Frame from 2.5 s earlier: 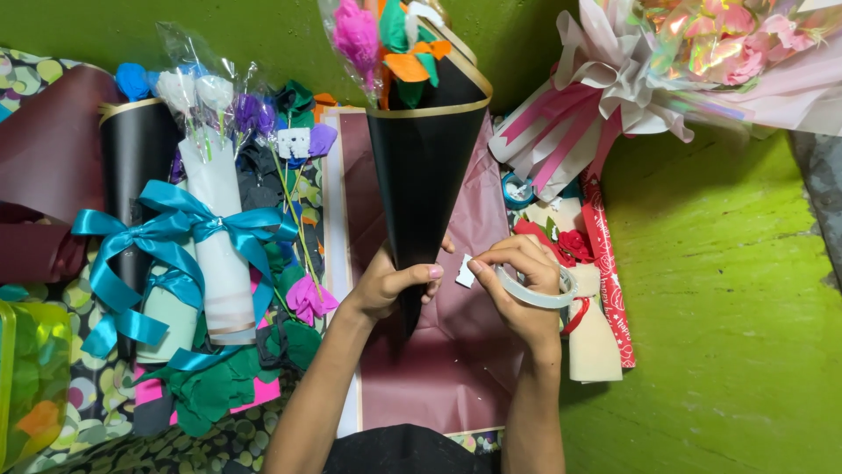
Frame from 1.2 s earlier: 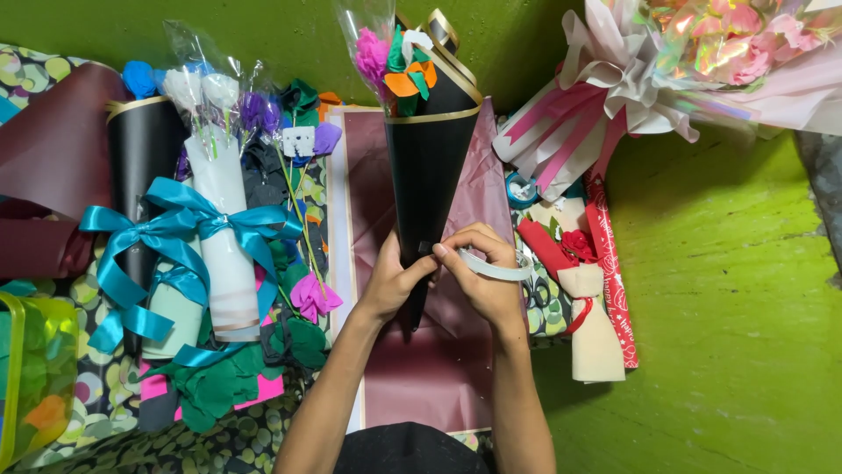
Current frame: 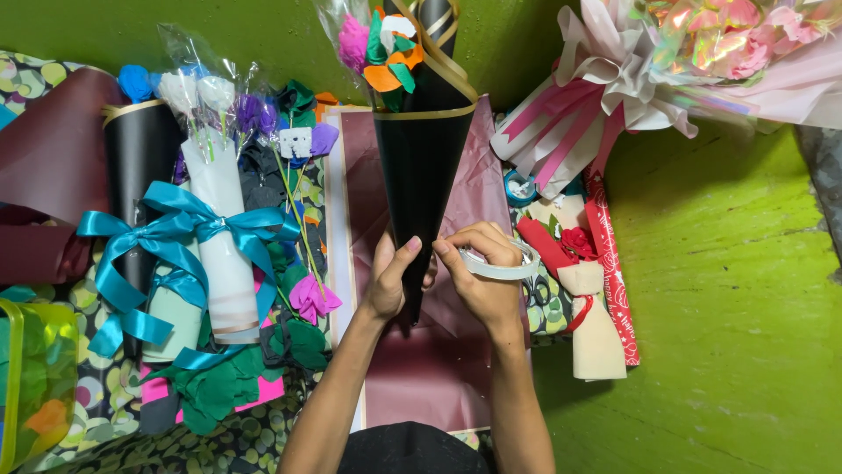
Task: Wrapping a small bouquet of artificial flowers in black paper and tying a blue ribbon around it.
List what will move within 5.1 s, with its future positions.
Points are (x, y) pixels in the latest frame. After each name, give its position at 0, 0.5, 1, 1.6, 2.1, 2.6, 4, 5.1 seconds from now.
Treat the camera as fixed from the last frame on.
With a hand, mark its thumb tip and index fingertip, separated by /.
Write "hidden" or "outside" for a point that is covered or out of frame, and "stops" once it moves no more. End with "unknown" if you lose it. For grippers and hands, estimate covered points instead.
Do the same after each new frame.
small flower bouquet in black paper cone: (421, 158) (406, 151) (416, 149) (417, 141) (423, 139) (415, 143) (421, 166) (405, 148)
roll of clear tape: (501, 261) (481, 268) (483, 247) (488, 263) (482, 254) (485, 252) (419, 233) (403, 241)
black-handled scissors: (534, 287) (534, 287) (534, 287) (534, 287) (534, 287) (534, 287) (526, 276) (468, 277)
left hand: (418, 237)/(425, 233) (399, 232)/(418, 235) (400, 226)/(430, 242) (420, 225)/(441, 211) (439, 249)/(439, 235) (431, 243)/(437, 248) (417, 241)/(398, 216) (402, 213)/(385, 199)
right hand: (435, 238)/(441, 250) (434, 254)/(444, 235) (446, 236)/(457, 238) (444, 248)/(453, 239) (466, 266)/(463, 237) (460, 254)/(459, 235) (525, 301)/(538, 298) (475, 311)/(504, 287)

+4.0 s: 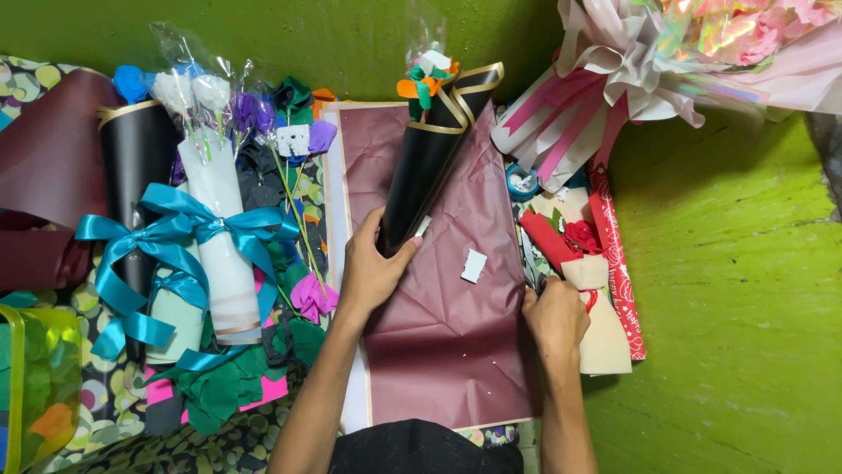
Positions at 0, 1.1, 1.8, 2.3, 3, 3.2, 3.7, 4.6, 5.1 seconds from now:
small flower bouquet in black paper cone: (422, 161) (406, 143) (410, 141) (386, 130) (413, 137) (410, 137) (458, 182) (448, 193) (451, 195)
roll of clear tape: (421, 230) (404, 239) (426, 236) (430, 223) (430, 223) (430, 223) (430, 223) (430, 223) hidden
black-handled scissors: (531, 270) (472, 272) (443, 263) (499, 262) (522, 259) stops
left hand: (420, 237)/(400, 212) (404, 209)/(386, 195) (403, 199)/(383, 184) (371, 199)/(381, 208) (404, 223)/(402, 192) (402, 224)/(397, 192) (452, 260)/(426, 215) (443, 284)/(423, 225) (400, 205)/(405, 172)
right hand: (530, 295)/(544, 292) (480, 306)/(509, 282) (443, 287)/(466, 279) (503, 291)/(523, 284) (409, 282)/(428, 232) (409, 275)/(420, 227) (414, 267)/(453, 189) (401, 272)/(428, 199) (449, 264)/(410, 218)

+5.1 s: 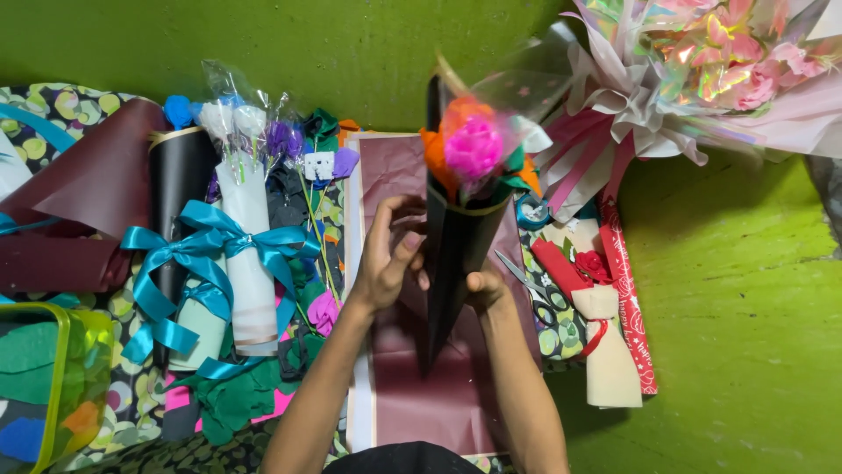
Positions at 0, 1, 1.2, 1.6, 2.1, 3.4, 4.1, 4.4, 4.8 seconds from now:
small flower bouquet in black paper cone: (462, 221) (424, 213) (427, 211) (434, 212) (424, 222) (434, 201) (409, 174) (401, 197) (422, 222)
left hand: (415, 228)/(420, 199) (419, 169)/(394, 117) (416, 166)/(400, 136) (410, 142)/(394, 146) (401, 157)/(387, 139) (361, 189)/(389, 152) (444, 246)/(433, 233) (425, 258)/(409, 232) (420, 262)/(387, 240)
right hand: (458, 286)/(423, 241) (392, 282)/(413, 246) (397, 277)/(417, 245) (403, 274)/(420, 245) (405, 277)/(414, 250) (395, 269)/(415, 245) (388, 282)/(397, 261) (437, 297)/(440, 261) (583, 211)/(597, 212)

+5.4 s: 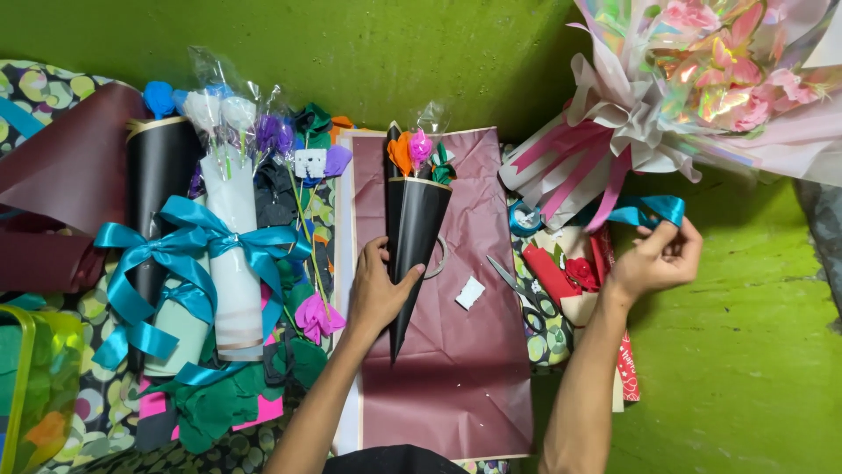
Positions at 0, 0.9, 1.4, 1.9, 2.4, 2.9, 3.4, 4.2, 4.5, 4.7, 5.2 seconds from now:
small flower bouquet in black paper cone: (414, 224) (413, 229) (413, 229) (413, 229) (432, 238) (507, 218) (419, 192) (442, 190) (460, 187) (481, 180) (474, 195)
roll of clear tape: (432, 255) (432, 255) (432, 255) (432, 255) (432, 255) (432, 255) (432, 255) (390, 208) (383, 213) stops
blue satin ribbon: (650, 212) (466, 246) (454, 239) (446, 204) (438, 178) (410, 187) (386, 229) (394, 231) (420, 212) (438, 214) (421, 298)
left hand: (419, 269)/(386, 242) (443, 269)/(425, 221) (382, 221)/(378, 242) (378, 220)/(394, 205) (360, 137)/(368, 123) (344, 200)/(354, 188) (367, 232)/(368, 220) (375, 201)/(371, 189) (408, 220)/(406, 211) (428, 222)/(427, 219) (447, 260)/(438, 248)
right hand: (675, 224)/(673, 219) (527, 234)/(531, 232) (525, 233)/(527, 239) (431, 267)/(450, 261) (473, 311)/(477, 260) (537, 314)/(551, 266) (428, 285)/(448, 244) (445, 264)/(466, 233) (457, 272)/(483, 240) (474, 273)/(503, 236) (469, 287)/(494, 252)

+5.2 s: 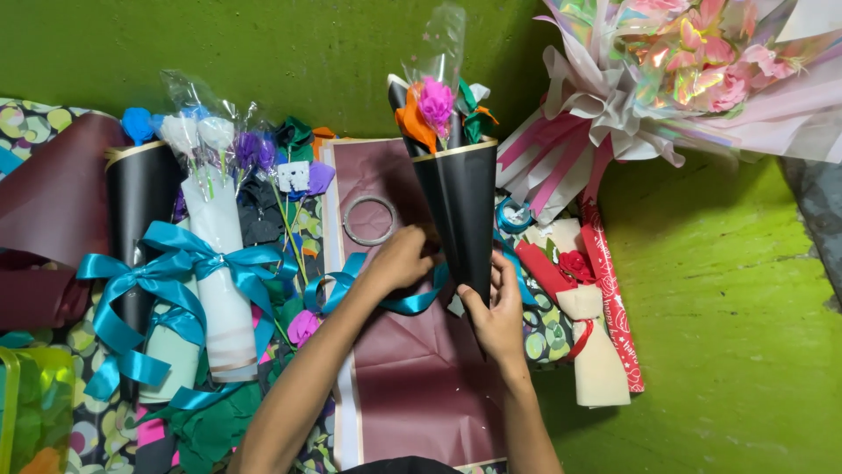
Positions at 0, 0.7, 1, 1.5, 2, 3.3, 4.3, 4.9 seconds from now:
small flower bouquet in black paper cone: (459, 195) (434, 223) (435, 223) (428, 218) (414, 238) stops
blue satin ribbon: (416, 302) (412, 278) (395, 272) (382, 289) (379, 292) (447, 273) (388, 266) (429, 198)
left hand: (439, 261)/(430, 250) (392, 271)/(390, 282) (322, 256)/(333, 258) (311, 245)/(313, 221) (359, 290)/(341, 277) (343, 251)/(316, 240) (354, 235)/(328, 210) (387, 197)/(370, 170)
right hand: (462, 288)/(485, 251) (441, 290)/(463, 261) (441, 287)/(465, 261) (429, 287)/(456, 257) (452, 275)/(452, 264) (478, 269)/(499, 271) (484, 254)/(477, 276) (449, 219)/(461, 200)

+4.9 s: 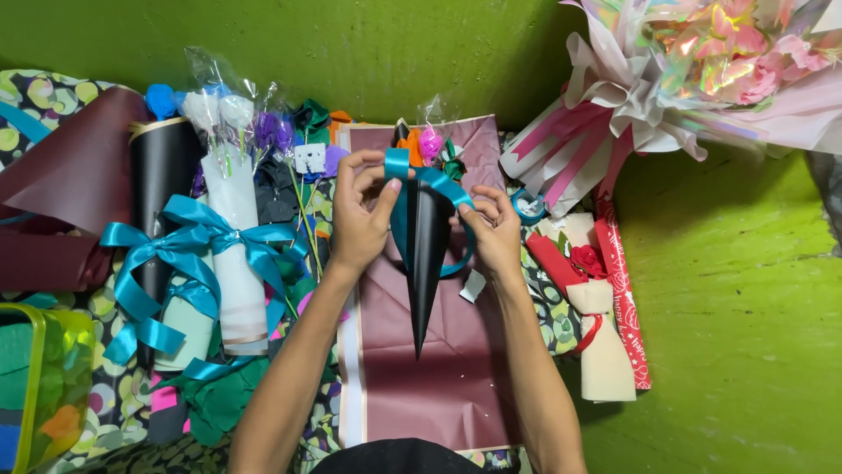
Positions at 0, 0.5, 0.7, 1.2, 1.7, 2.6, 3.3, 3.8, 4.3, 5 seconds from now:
blue satin ribbon: (441, 184) (428, 183) (431, 191) (445, 188) (428, 207) (422, 216) (420, 232) (421, 233) (417, 228) (430, 217)
left hand: (398, 181)/(382, 154) (392, 164)/(381, 135) (439, 174)/(438, 145) (452, 178)/(459, 158) (422, 179)/(428, 186) (423, 213)/(424, 185) (418, 209)/(421, 196) (420, 209)/(424, 198) (422, 210)/(425, 200) (408, 213)/(412, 202)
right hand: (459, 208)/(472, 189) (470, 198)/(475, 181) (442, 201)/(444, 190) (426, 210)/(424, 217) (423, 193)/(419, 200) (426, 232)/(426, 191) (432, 235)/(427, 206) (442, 223)/(426, 209) (425, 228)/(424, 212) (479, 180)/(455, 191)

